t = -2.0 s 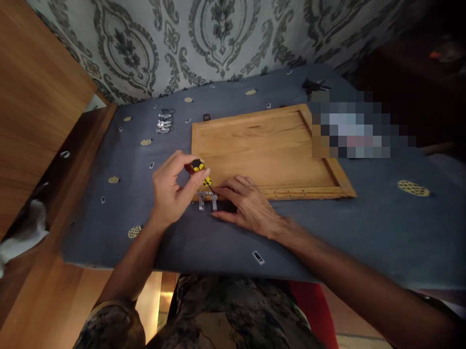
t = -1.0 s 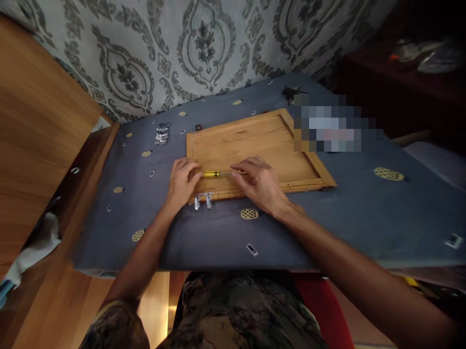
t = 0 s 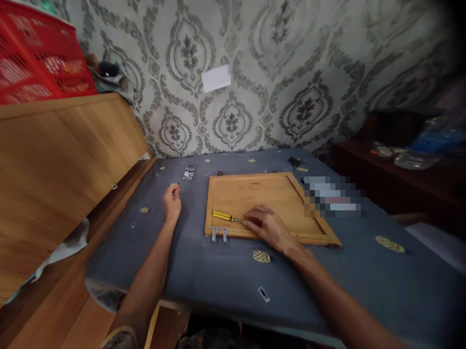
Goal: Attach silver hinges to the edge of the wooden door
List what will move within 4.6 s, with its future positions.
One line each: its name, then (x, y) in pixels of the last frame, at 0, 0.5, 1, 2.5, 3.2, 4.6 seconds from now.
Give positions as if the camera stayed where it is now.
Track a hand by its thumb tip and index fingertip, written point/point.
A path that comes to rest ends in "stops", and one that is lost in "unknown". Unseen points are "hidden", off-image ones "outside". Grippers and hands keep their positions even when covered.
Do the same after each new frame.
yellow-handled screwdriver: (231, 218) (237, 208) (238, 206) (237, 204) (215, 190) (215, 190)
left hand: (180, 186)/(178, 185) (168, 186)/(164, 184) (184, 179)/(180, 176) (182, 179)/(179, 177) (184, 180)/(183, 178) (184, 181)/(185, 181)
right hand: (245, 219)/(244, 220) (255, 213)/(253, 217) (257, 210)/(255, 214) (256, 211)/(255, 216) (188, 187)/(188, 182) (189, 188)/(188, 183)

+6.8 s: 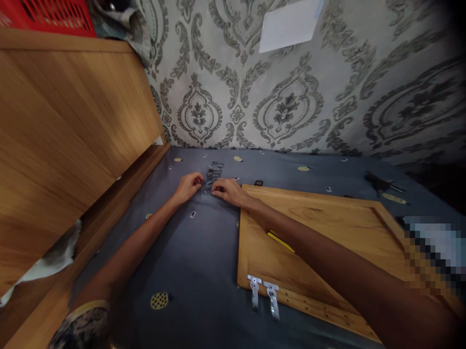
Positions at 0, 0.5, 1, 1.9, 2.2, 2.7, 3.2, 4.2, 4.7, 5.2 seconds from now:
yellow-handled screwdriver: (288, 247) (288, 247) (288, 247) (288, 247) (288, 247) (288, 247) (288, 247) (311, 262) (316, 264) (311, 261)
bunch of small screws: (207, 190) (206, 192) (206, 195) (205, 212) (205, 218) (206, 219) (207, 222) hidden hidden hidden
left hand: (202, 184)/(204, 182) (207, 181)/(204, 182) (200, 183)/(204, 182) (195, 209)/(202, 209) (195, 215)/(201, 214) (195, 215)/(201, 214) (195, 216)/(201, 215) (219, 228)/(210, 214) (226, 231)/(217, 217) (230, 233)/(222, 219)

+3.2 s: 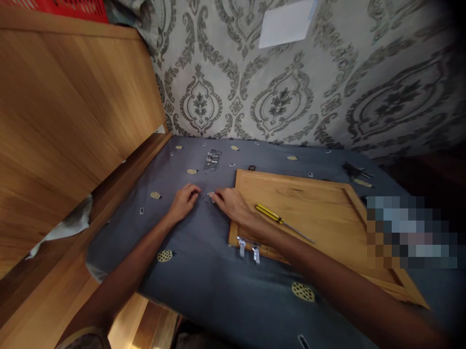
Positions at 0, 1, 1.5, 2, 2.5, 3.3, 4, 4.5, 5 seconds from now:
yellow-handled screwdriver: (278, 219) (287, 222) (288, 223) (287, 222) (279, 220) (285, 223) (291, 227) (293, 223) (297, 226)
left hand: (196, 194)/(201, 194) (217, 201)/(210, 192) (223, 203)/(216, 195) (226, 206)/(220, 197) (226, 206)/(220, 198) (227, 207)/(221, 199) (226, 207)/(221, 198) (220, 205)/(218, 198) unknown
right hand: (210, 193)/(215, 203) (311, 236)/(303, 245) (310, 239)/(298, 239) (312, 234)/(304, 237) (297, 232)/(297, 222) unknown

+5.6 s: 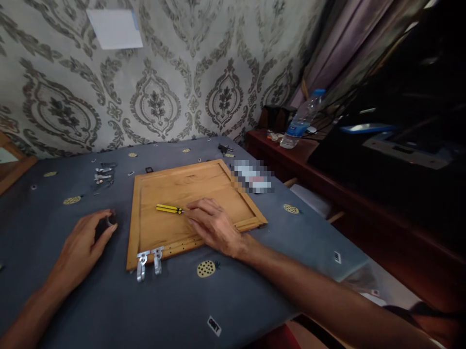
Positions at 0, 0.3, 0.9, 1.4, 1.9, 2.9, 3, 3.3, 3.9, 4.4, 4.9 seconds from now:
silver metal hinge: (157, 261) (157, 261) (157, 261) (157, 261) (157, 261) (172, 253) (173, 254) (173, 253) (168, 250) (171, 253) (172, 255)
left hand: (115, 225)/(113, 214) (118, 225)/(116, 213) (127, 233)/(126, 220) (134, 237)/(133, 223) (143, 244)/(143, 229) (171, 268)/(173, 238) (173, 270)/(171, 237) (176, 270)/(172, 236) (167, 262)/(163, 226) (170, 266)/(168, 230) (171, 267)/(170, 233)
right hand: (190, 219)/(183, 217) (193, 216)/(185, 214) (190, 217)/(185, 212) (194, 215)/(190, 212) (198, 210)/(194, 209) (162, 273)/(170, 284) (161, 269)/(170, 283) (160, 266)/(171, 282) (187, 230)/(177, 221) (184, 239)/(169, 225) (182, 245)/(166, 231)

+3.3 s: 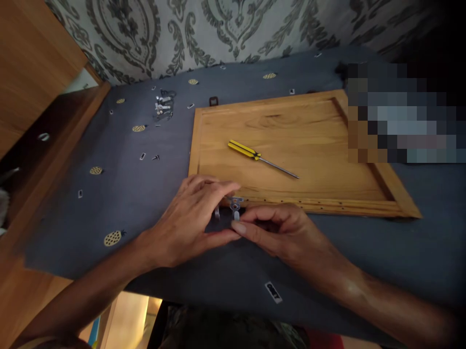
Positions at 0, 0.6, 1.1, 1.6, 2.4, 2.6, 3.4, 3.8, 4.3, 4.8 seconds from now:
silver metal hinge: (236, 208) (228, 202) (231, 206) stops
left hand: (241, 229)/(244, 191) (229, 216)/(233, 175) (231, 219)/(238, 181) (231, 221)/(239, 185) (238, 224)/(238, 188) (238, 222)/(237, 188) (236, 224)/(235, 188) (236, 223)/(236, 189) (238, 223)/(240, 191) (237, 223)/(239, 186)
right hand: (227, 221)/(236, 240) (265, 189)/(252, 173) (258, 199)/(241, 175) (251, 203)/(234, 181) (250, 203)/(230, 189) (249, 203)/(230, 190) (252, 202)/(232, 188) (251, 203)/(232, 190) (251, 206)/(231, 183) (249, 208)/(235, 186)

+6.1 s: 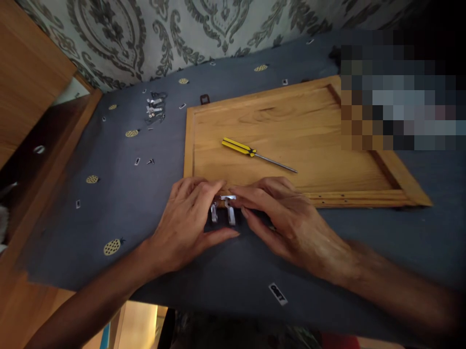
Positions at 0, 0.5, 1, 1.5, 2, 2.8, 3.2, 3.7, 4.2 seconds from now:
left hand: (236, 229)/(231, 187) (231, 223)/(227, 183) (233, 225)/(226, 185) (229, 226)/(221, 181) (231, 229)/(221, 183) (232, 222)/(230, 186) stops
right hand: (245, 206)/(221, 194) (245, 206)/(224, 196) (245, 206)/(225, 195) (245, 206)/(228, 196) (244, 206)/(228, 197) (246, 206)/(226, 195) (257, 197)/(237, 188) (250, 204)/(237, 212) (248, 204)/(232, 210)

